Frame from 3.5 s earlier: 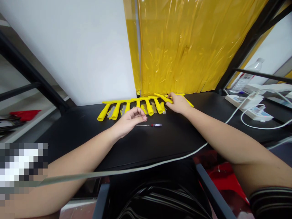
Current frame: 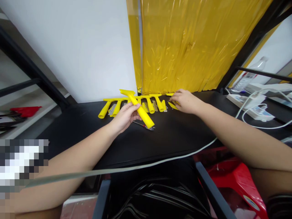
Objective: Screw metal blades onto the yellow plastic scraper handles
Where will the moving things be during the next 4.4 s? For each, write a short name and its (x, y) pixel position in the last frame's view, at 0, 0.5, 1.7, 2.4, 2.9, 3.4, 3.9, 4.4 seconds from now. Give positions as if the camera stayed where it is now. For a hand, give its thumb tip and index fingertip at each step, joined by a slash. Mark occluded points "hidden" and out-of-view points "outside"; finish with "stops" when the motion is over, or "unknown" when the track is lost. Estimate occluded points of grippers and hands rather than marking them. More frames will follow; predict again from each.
yellow plastic scraper handle: (139, 108) (139, 108) (137, 107) (136, 106) (136, 106) (132, 107) (132, 108) (133, 111)
metal blade: hidden hidden (159, 121) (152, 121) stops
yellow plastic clamp plate: (172, 106) (174, 107) (159, 127) (155, 126) stops
right hand: (174, 104)/(168, 104) (176, 107)/(171, 106) (165, 133)/(160, 133) (172, 109)/(172, 109) (173, 111)/(171, 113) (169, 101)/(167, 100) (170, 105)/(169, 103) (162, 119)/(159, 120)

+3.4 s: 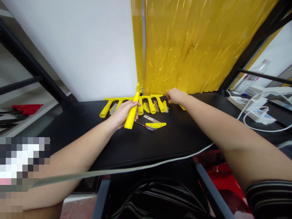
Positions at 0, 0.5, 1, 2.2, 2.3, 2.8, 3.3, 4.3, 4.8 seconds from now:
yellow plastic scraper handle: (134, 106) (133, 108) (134, 111) (132, 109) (132, 109) (138, 111) (140, 115) (143, 115) (143, 116)
metal blade: (151, 119) (151, 119) (151, 119) (155, 117) (156, 114) (161, 109) (159, 109) (158, 112) (158, 112)
left hand: (139, 102)/(139, 105) (138, 104)/(140, 104) (138, 107)/(143, 110) (133, 108)/(141, 105) (133, 107)/(140, 104) (138, 114)/(139, 109) (143, 118)/(144, 113) (142, 120)/(152, 113) (143, 120)/(152, 114)
right hand: (170, 101)/(169, 101) (172, 106)/(170, 103) (163, 119)/(160, 120) (155, 118)/(153, 117) (156, 116)/(156, 114) (159, 112)/(161, 109) (155, 111)/(159, 108) (155, 115)/(155, 112) (153, 114)/(155, 112)

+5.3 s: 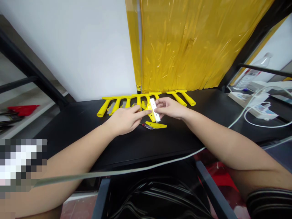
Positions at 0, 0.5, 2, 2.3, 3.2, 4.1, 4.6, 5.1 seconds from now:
metal blade: (155, 110) (155, 109) (155, 104) (153, 109) (154, 111) (149, 111) (149, 112) (152, 113)
yellow plastic clamp plate: (156, 125) (156, 125) (156, 125) (156, 125) (156, 125) (156, 126) (160, 113) (156, 112)
left hand: (140, 118)/(149, 112) (140, 118)/(149, 112) (139, 117)/(146, 107) (139, 116)/(146, 106) (140, 118)/(150, 110) (138, 117)/(148, 109) (138, 118)/(148, 110) (140, 120)/(149, 113)
right hand: (153, 113)/(153, 109) (153, 111)/(153, 107) (156, 105)/(156, 104) (156, 111)/(152, 113) (151, 115)/(152, 110) (161, 130)/(158, 128) (160, 112)/(155, 110) (153, 110)/(159, 100)

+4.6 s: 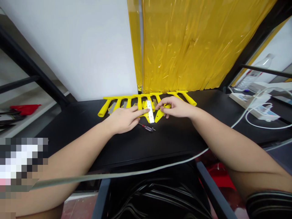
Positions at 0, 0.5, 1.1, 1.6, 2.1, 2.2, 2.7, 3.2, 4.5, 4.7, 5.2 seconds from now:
yellow plastic scraper handle: (141, 114) (141, 114) (141, 116) (142, 115) (141, 114) (141, 113) (142, 114) (142, 113) (147, 105) (144, 109) (143, 111)
metal blade: (150, 112) (153, 114) (155, 114) (156, 114) (156, 113) (156, 113) (157, 114) (157, 113) (167, 98) (163, 103) (160, 108)
yellow plastic clamp plate: (161, 114) (157, 112) (153, 115) (153, 115) (153, 114) (153, 114) (153, 114) (153, 113) (163, 99) (160, 103) (156, 109)
left hand: (139, 118)/(149, 110) (141, 120)/(150, 113) (141, 120)/(149, 111) (141, 120)/(150, 116) (141, 119)/(150, 114) (140, 119)/(150, 116) (141, 119)/(151, 116) (141, 119)/(151, 116) (77, 119)/(90, 109) (141, 117)/(147, 106) (144, 115)/(151, 109)
right hand: (161, 112)/(156, 111) (153, 111)/(160, 101) (149, 112)/(156, 106) (149, 113)/(154, 108) (150, 112)/(155, 110) (151, 112)/(155, 109) (151, 112)/(155, 110) (152, 104)/(156, 107) (158, 102)/(160, 101) (154, 107)/(156, 105) (153, 108)/(156, 107)

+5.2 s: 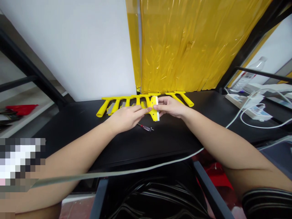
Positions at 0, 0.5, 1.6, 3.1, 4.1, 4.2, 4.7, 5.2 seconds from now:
yellow plastic scraper handle: (141, 111) (139, 111) (141, 114) (140, 113) (140, 111) (140, 110) (140, 111) (135, 107)
metal blade: (158, 108) (153, 108) (156, 113) (154, 110) (154, 107) (155, 107) (155, 110) (147, 99)
yellow plastic clamp plate: (154, 109) (149, 109) (153, 114) (150, 111) (151, 108) (151, 108) (151, 110) (145, 101)
small metal nut: (157, 118) (157, 118) (155, 103) (150, 105) (150, 102) (150, 102) hidden hidden
small metal nut: (159, 117) (159, 117) (159, 117) (156, 112) (151, 113) (151, 114) hidden hidden
left hand: (143, 115)/(149, 109) (138, 114)/(145, 109) (141, 117)/(150, 113) (139, 116)/(147, 111) (141, 114)/(148, 107) (140, 115)/(148, 108) (137, 117)/(150, 115) (136, 110)/(144, 104)
right hand: (152, 108)/(154, 107) (160, 119)/(157, 120) (153, 109)/(156, 101) (155, 114)/(156, 114) (148, 111)/(151, 107) (148, 110)/(152, 108) (148, 112)/(154, 109) (151, 112)/(152, 113)

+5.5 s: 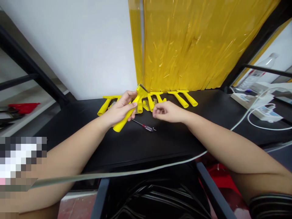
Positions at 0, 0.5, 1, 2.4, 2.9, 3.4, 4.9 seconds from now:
yellow plastic scraper handle: (130, 111) (133, 116) (131, 117) (130, 113) (132, 115) (132, 116) (133, 117)
metal blade: (144, 88) (151, 95) (151, 97) (145, 95) (147, 96) (147, 97) (147, 94)
small silver screw: (153, 128) (153, 128) (153, 128) (153, 128) (156, 124) (156, 106) (154, 105)
left hand: (136, 104)/(139, 95) (140, 110)/(146, 101) (139, 110)/(143, 104) (139, 108)/(135, 99) (140, 110)/(139, 101) stops
right hand: (154, 118)/(155, 116) (153, 106)/(154, 100) (153, 108)/(153, 104) (155, 131)/(152, 130) (160, 124)/(160, 127) (156, 107)/(156, 107) (155, 107)/(155, 106)

